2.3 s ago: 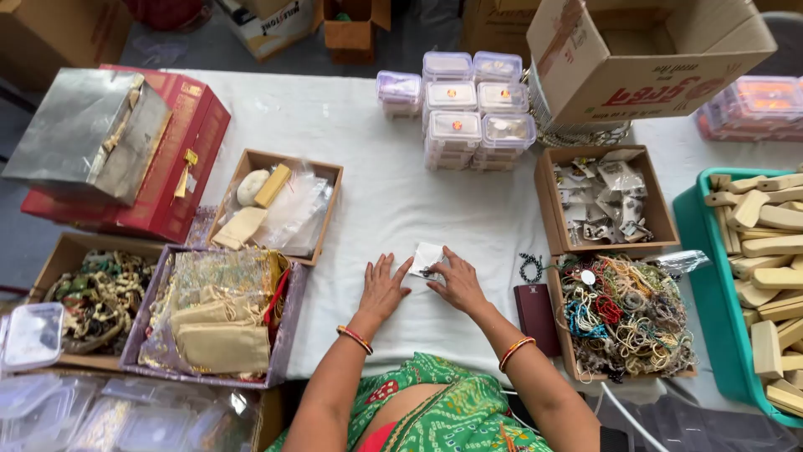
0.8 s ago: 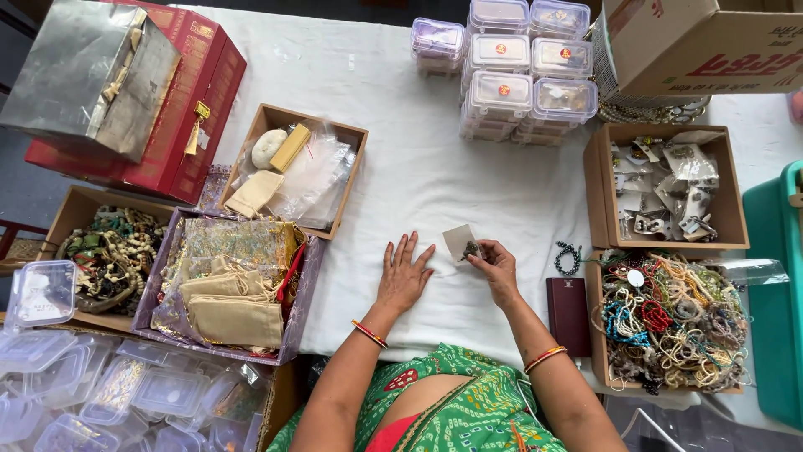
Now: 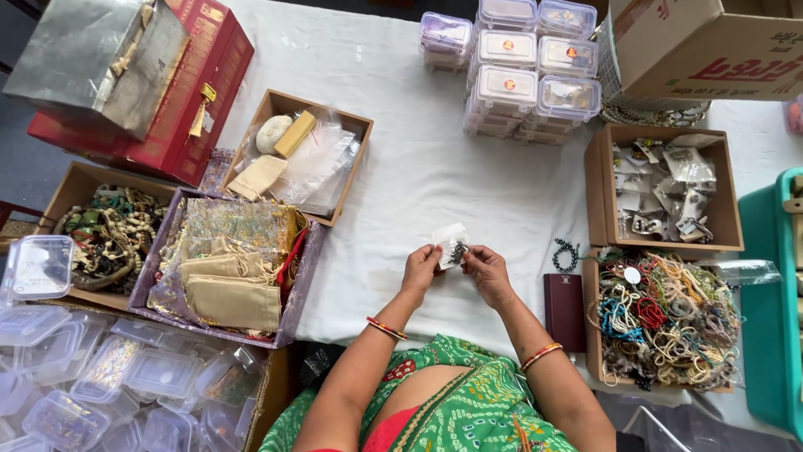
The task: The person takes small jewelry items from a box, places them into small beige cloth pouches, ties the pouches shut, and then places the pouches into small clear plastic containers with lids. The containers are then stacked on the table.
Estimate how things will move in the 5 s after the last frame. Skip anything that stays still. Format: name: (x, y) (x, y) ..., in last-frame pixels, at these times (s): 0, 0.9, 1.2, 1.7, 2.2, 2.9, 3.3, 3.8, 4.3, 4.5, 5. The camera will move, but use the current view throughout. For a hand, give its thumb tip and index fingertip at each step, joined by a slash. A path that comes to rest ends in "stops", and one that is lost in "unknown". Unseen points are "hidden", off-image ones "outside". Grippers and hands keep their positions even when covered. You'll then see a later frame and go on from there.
packet of dark earrings on white card: (450, 246) (464, 254) (466, 256) (481, 251) (480, 253) (470, 246) (462, 258) (477, 257) stops
beige drawstring pouch: hidden hidden hidden hidden hidden hidden hidden hidden (227, 276) (222, 270) (221, 255)
left hand: (440, 245)/(446, 256) (458, 263)/(426, 228) (453, 252)/(453, 245) (461, 257)/(464, 238) (467, 253)/(472, 245) (454, 252)/(452, 231) (456, 258)/(450, 244) (250, 246)/(238, 233) (241, 268)/(223, 269) (225, 260)/(221, 259) (284, 292)/(244, 287)
right hand: (466, 253)/(464, 248) (481, 246)/(480, 239) (482, 249)/(482, 234) (505, 251)/(501, 242) (482, 259)/(482, 245) (481, 247)/(476, 238) (469, 258)/(468, 251) (491, 250)/(488, 246) stops

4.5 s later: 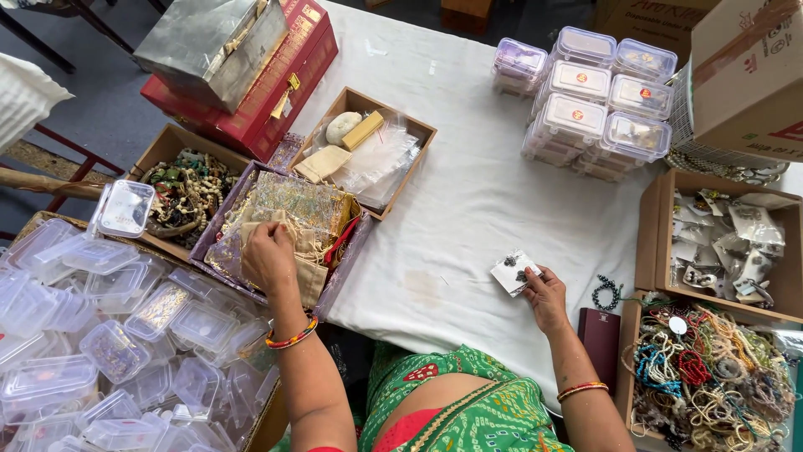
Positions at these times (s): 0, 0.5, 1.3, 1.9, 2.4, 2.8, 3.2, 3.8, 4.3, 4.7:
packet of dark earrings on white card: (514, 272) (515, 274) (517, 272) (516, 271) (513, 271) (497, 267) (482, 263) (472, 263) (476, 259) (475, 250)
beige drawstring pouch: (290, 270) (290, 270) (269, 261) (322, 240) (477, 203) (479, 204) (477, 199) (469, 201) (463, 202) (461, 200)
left hand: (280, 226)/(276, 224) (327, 265)/(292, 253) (337, 262)/(291, 240) (323, 237)/(323, 226) (479, 264)/(492, 231) (464, 241)/(464, 238) (460, 246)/(471, 237) (461, 250)/(473, 239) (458, 248)/(474, 235) (461, 246)/(464, 237)
right hand: (530, 267)/(525, 264) (531, 269)/(527, 265) (532, 269)/(528, 264) (530, 268)/(527, 264) (527, 268)/(524, 263) (510, 262)/(506, 259) (490, 251)/(491, 245) (477, 247)/(488, 242) (483, 248)/(502, 235) (481, 247)/(491, 244)

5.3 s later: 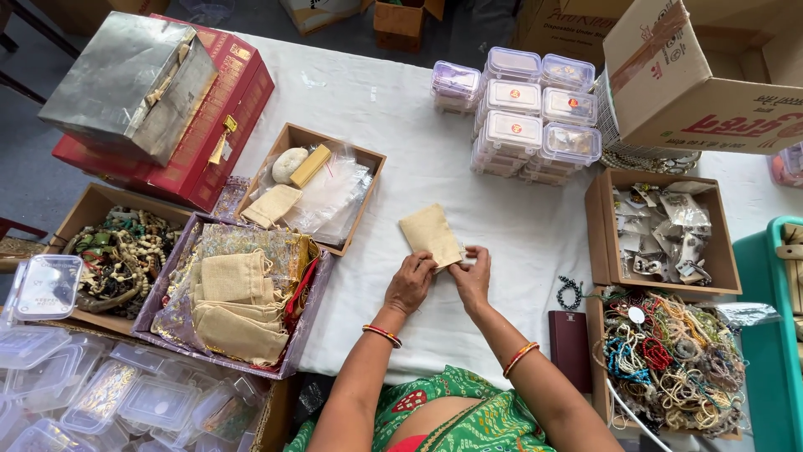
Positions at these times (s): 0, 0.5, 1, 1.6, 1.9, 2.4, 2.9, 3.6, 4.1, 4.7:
beige drawstring pouch: (430, 235) (434, 239) (435, 238) (438, 239) (465, 238) (489, 253) (472, 275) (464, 288) (461, 289) (461, 295)
left hand: (432, 272)/(433, 264) (433, 272)/(434, 265) (432, 271)/(434, 263) (440, 277)/(438, 257) (453, 245)/(450, 235) (485, 252)/(483, 235) (467, 260)/(458, 244) (442, 255)/(442, 253) (458, 265)/(451, 248) (443, 272)/(446, 270)
right hand: (451, 263)/(467, 248) (442, 274)/(446, 257) (435, 272)/(442, 256) (455, 258)/(453, 244) (473, 243)/(474, 228) (497, 249)/(492, 237) (495, 250)/(494, 245) (495, 264)/(496, 261) (471, 267)/(476, 261) (485, 282)/(483, 277)

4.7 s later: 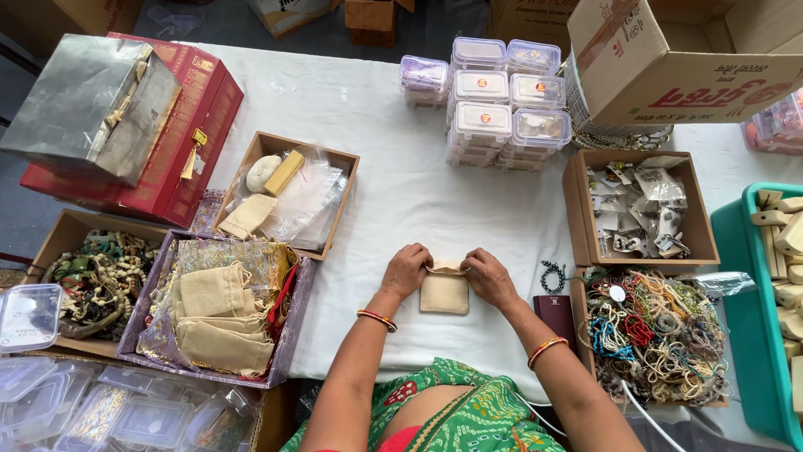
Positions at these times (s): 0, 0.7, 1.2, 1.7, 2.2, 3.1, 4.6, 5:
beige drawstring pouch: (444, 288) (443, 277) (442, 279) (448, 282) (451, 274) (460, 274) (475, 265) (477, 262)
left hand: (425, 266)/(427, 264) (428, 261)/(429, 259) (436, 275)/(429, 269) (439, 281)/(434, 272) (446, 267)/(438, 270) (447, 270)/(445, 254) unknown
right hand: (466, 273)/(464, 268) (459, 268)/(462, 263) (448, 277)/(459, 275) (445, 281)/(449, 273) (464, 265)/(461, 266) (467, 270)/(466, 263) (486, 264)/(485, 261) (486, 261)/(486, 260)

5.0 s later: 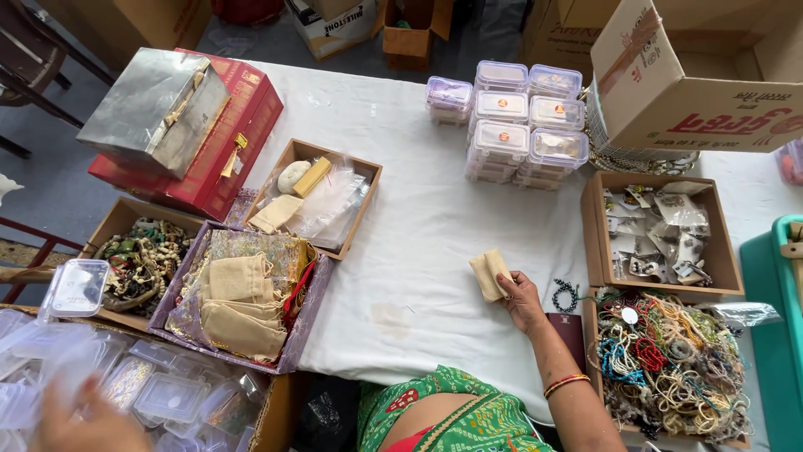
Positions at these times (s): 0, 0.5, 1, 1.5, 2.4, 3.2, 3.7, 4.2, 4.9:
beige drawstring pouch: (492, 274) (492, 273) (479, 258) (496, 235) (449, 289) (448, 271) (442, 294) (449, 294) (440, 298)
small clear plastic container with lid: hidden (437, 260) (440, 267) (450, 278) (446, 276) (438, 281) (434, 278) (439, 277) (437, 290)
right hand: (501, 273)/(502, 273) (498, 273)/(503, 268) (472, 279)/(473, 267) (488, 256)/(489, 249) (460, 291)/(460, 277) (461, 272)/(453, 261) (452, 289)/(446, 280) (453, 283)/(456, 281) (474, 303)/(475, 279)

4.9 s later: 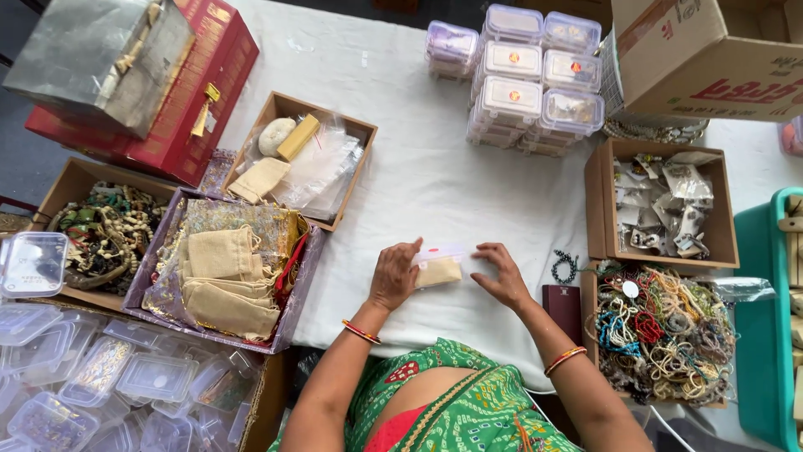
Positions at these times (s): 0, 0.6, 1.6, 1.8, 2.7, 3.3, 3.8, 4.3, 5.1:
small clear plastic container with lid: (439, 266) (439, 262) (437, 245) (430, 179) (447, 89) stops
small clear jewelry packet: hidden hidden hidden hidden hidden hidden hidden (673, 232) (678, 184)
left hand: (418, 267)/(415, 237) (430, 279)/(431, 253) (440, 282)/(421, 235) (426, 268)/(410, 232) (429, 280)/(421, 259) (425, 279)/(418, 258) (413, 265)/(405, 242) (423, 268)/(416, 247) (415, 266)/(408, 244)
right hand: (472, 274)/(473, 251) (455, 274)/(454, 248) (457, 263)/(447, 240) (447, 199)/(441, 183) (444, 107)/(443, 99) (442, 121)/(440, 97) (575, 185)/(584, 172) (647, 226)/(669, 215) (654, 201)/(662, 194)

